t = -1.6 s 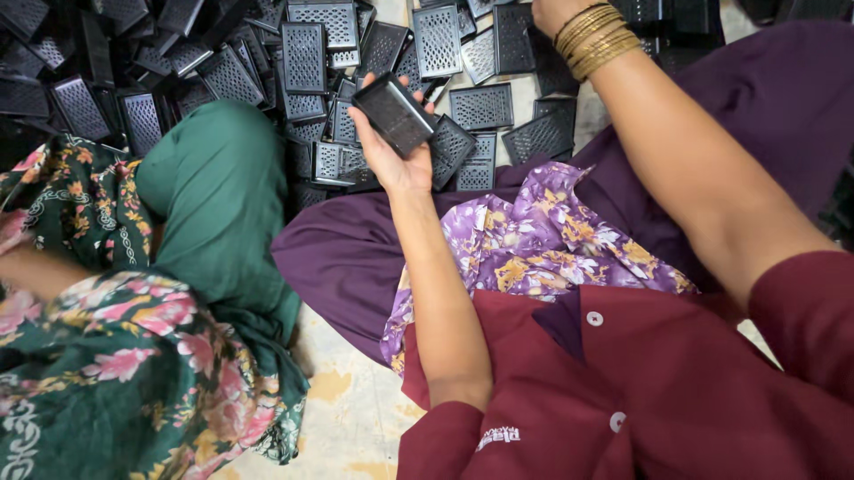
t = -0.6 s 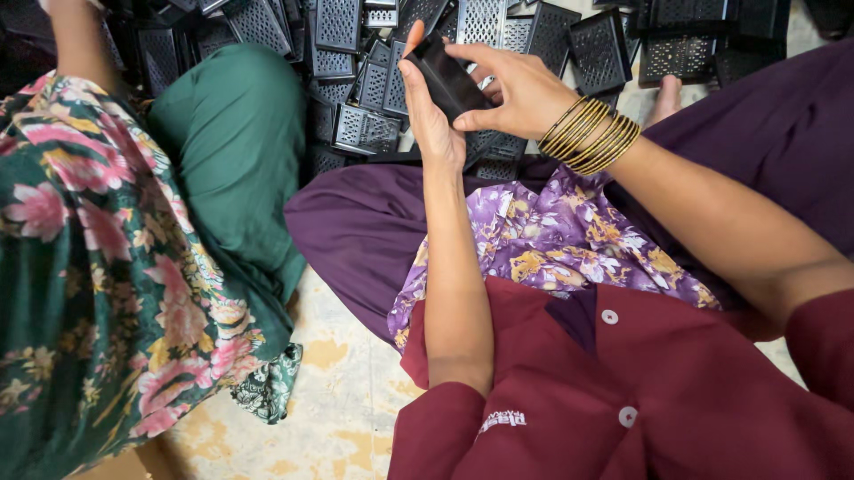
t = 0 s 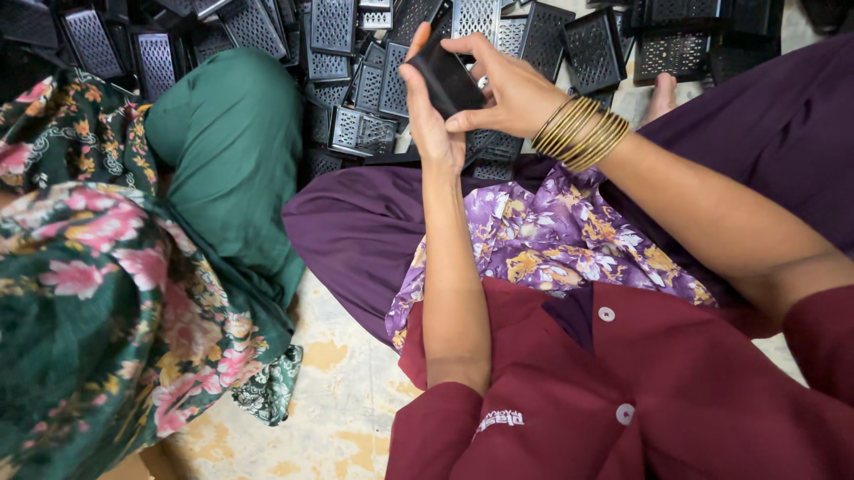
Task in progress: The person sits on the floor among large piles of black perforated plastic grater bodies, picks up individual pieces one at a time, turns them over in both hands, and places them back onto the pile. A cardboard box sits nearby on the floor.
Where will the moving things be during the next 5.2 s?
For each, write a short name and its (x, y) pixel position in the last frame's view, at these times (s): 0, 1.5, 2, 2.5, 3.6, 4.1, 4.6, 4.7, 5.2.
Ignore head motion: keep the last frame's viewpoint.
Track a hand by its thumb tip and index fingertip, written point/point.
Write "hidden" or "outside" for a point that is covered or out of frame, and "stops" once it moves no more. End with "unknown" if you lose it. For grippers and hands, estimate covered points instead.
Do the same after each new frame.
black plastic grater tray: hidden hidden hidden hidden (463, 99) (448, 80) (444, 80) (451, 82) hidden
black plastic grater body: hidden hidden hidden hidden (525, 3) (530, 28) (532, 75) (532, 83) (482, 43)
left hand: (397, 70)/(420, 28) (408, 90)/(440, 59) (457, 102)/(478, 92) (434, 76)/(455, 57) (409, 55)/(432, 14) (404, 63)/(440, 26) (402, 63)/(378, 36) (389, 69)/(365, 46) (446, 56)/(454, 23)

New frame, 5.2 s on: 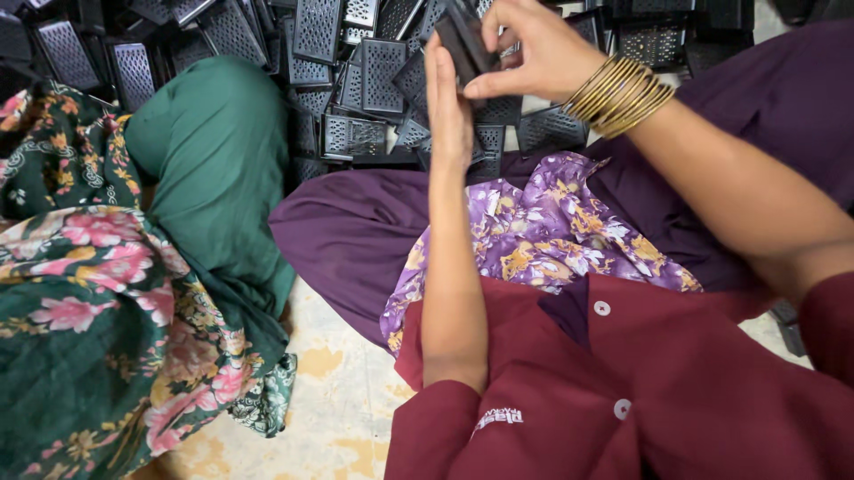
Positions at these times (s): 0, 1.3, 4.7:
black plastic grater body: (466, 43) (450, 61) hidden
left hand: (430, 58)/(437, 24) (420, 63)/(426, 19) (372, 60)/(410, 31)
right hand: (479, 91)/(506, 47) (466, 99)/(455, 8) unknown

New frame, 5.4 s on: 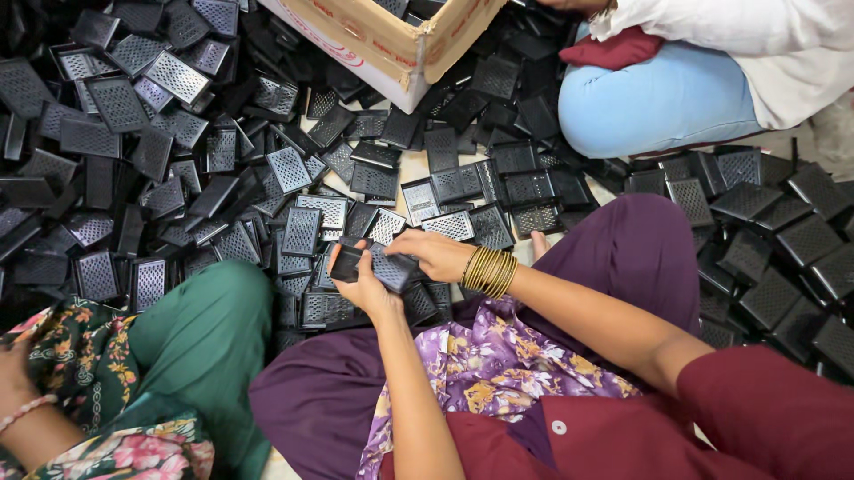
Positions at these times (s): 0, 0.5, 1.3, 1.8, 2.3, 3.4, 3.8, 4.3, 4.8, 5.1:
black plastic grater tray: (358, 264) (386, 260) (401, 252) (405, 250) (405, 247) (402, 250) (403, 249) (409, 255) (386, 254) (396, 251)
black perforated grater plate: (394, 268) (393, 251) (407, 247) (411, 246) (410, 242) (408, 246) (407, 245) (413, 250) (392, 249) (402, 247)
left hand: (369, 253)/(340, 246) (343, 256)/(358, 231) (366, 243)/(382, 216) (369, 241)/(386, 215) (370, 240)/(390, 216) (368, 242)/(386, 217) (372, 240)/(387, 219) (377, 242)/(392, 224) (353, 245)/(368, 220) (361, 242)/(378, 218)
right hand: (422, 264)/(386, 251) (410, 279)/(399, 239) (416, 275)/(388, 223) (418, 270)/(395, 221) (417, 265)/(394, 215) (415, 272)/(396, 222) (414, 269)/(396, 226) (417, 270)/(400, 229) (403, 272)/(381, 227) (408, 272)/(385, 221)

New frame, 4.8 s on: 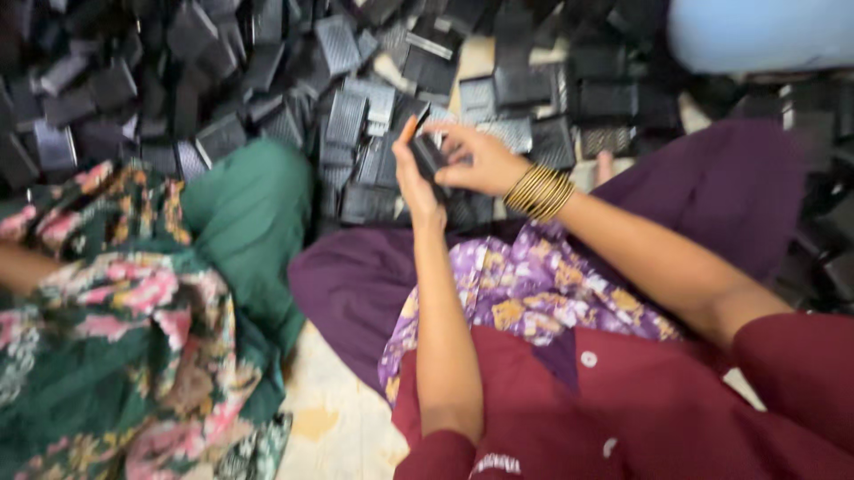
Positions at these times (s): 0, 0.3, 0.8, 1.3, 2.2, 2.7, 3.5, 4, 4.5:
black plastic grater tray: (428, 160) (439, 159) (438, 166) (435, 161) (432, 184) (417, 196) hidden hidden hidden
black perforated grater plate: (435, 156) (446, 155) (445, 162) (442, 157) (431, 180) (417, 192) hidden hidden hidden
left hand: (396, 145)/(414, 120) (405, 144)/(425, 120) (404, 149)/(420, 123) (401, 148)/(419, 118) (357, 173)/(399, 181) (332, 198)/(379, 206) (363, 187)/(396, 157) (370, 196)/(398, 173) (404, 167)/(385, 155)
right hand: (443, 182)/(427, 130) (448, 183)/(432, 123) (445, 190)/(427, 134) (447, 184)/(429, 127) (448, 199)/(431, 168) (443, 207)/(440, 184) (515, 89)/(535, 65) unknown

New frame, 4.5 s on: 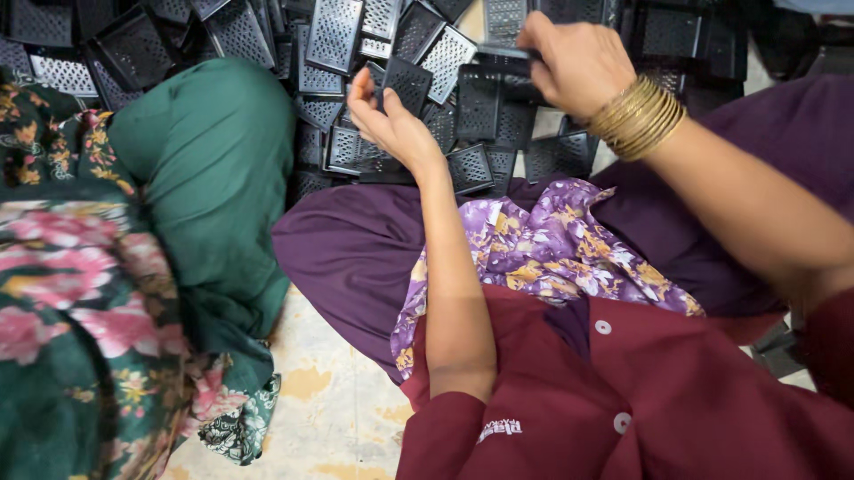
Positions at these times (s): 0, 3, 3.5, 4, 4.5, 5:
black plastic grater tray: (507, 60) (456, 78) (423, 83) (453, 79) (437, 75) (438, 77)
black perforated grater plate: hidden hidden hidden (478, 37) (451, 68) (447, 71)
left hand: (388, 88)/(364, 71) (413, 58)/(435, 27) (367, 74)/(407, 27) (395, 52)/(437, 31) (381, 67)/(409, 23) (393, 68)/(416, 26)
right hand: (536, 68)/(531, 41) (462, 101)/(463, 68) unknown

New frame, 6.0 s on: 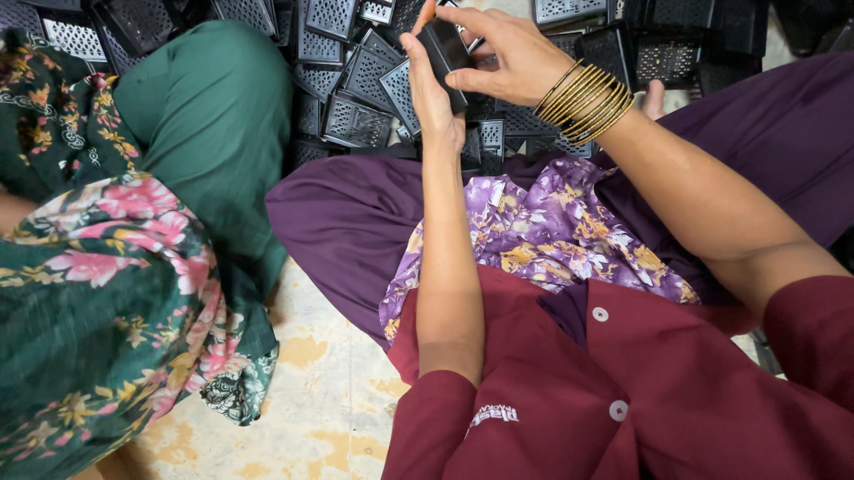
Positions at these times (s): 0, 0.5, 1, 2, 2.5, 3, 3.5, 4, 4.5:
black plastic grater tray: (446, 59) (440, 61) (426, 104) hidden hidden hidden hidden hidden hidden
black perforated grater plate: (455, 53) (448, 56) (426, 97) hidden hidden hidden hidden hidden hidden
black plastic grater tray: hidden hidden hidden hidden hidden hidden (466, 91) (445, 64) (445, 54)
black perforated grater plate: hidden hidden hidden hidden hidden hidden (497, 13) (458, 52) (455, 48)
left hand: (402, 43)/(429, 3) (388, 48)/(412, 5) (340, 84)/(388, 107) (359, 76)/(382, 67) (380, 56)/(395, 52) (411, 37)/(426, 9) (386, 71)/(455, 41) (398, 50)/(426, 13) (405, 46)/(420, 6)
right hand: (452, 83)/(441, 7) (443, 94)/(430, 10) (453, 124)/(444, 88) unknown

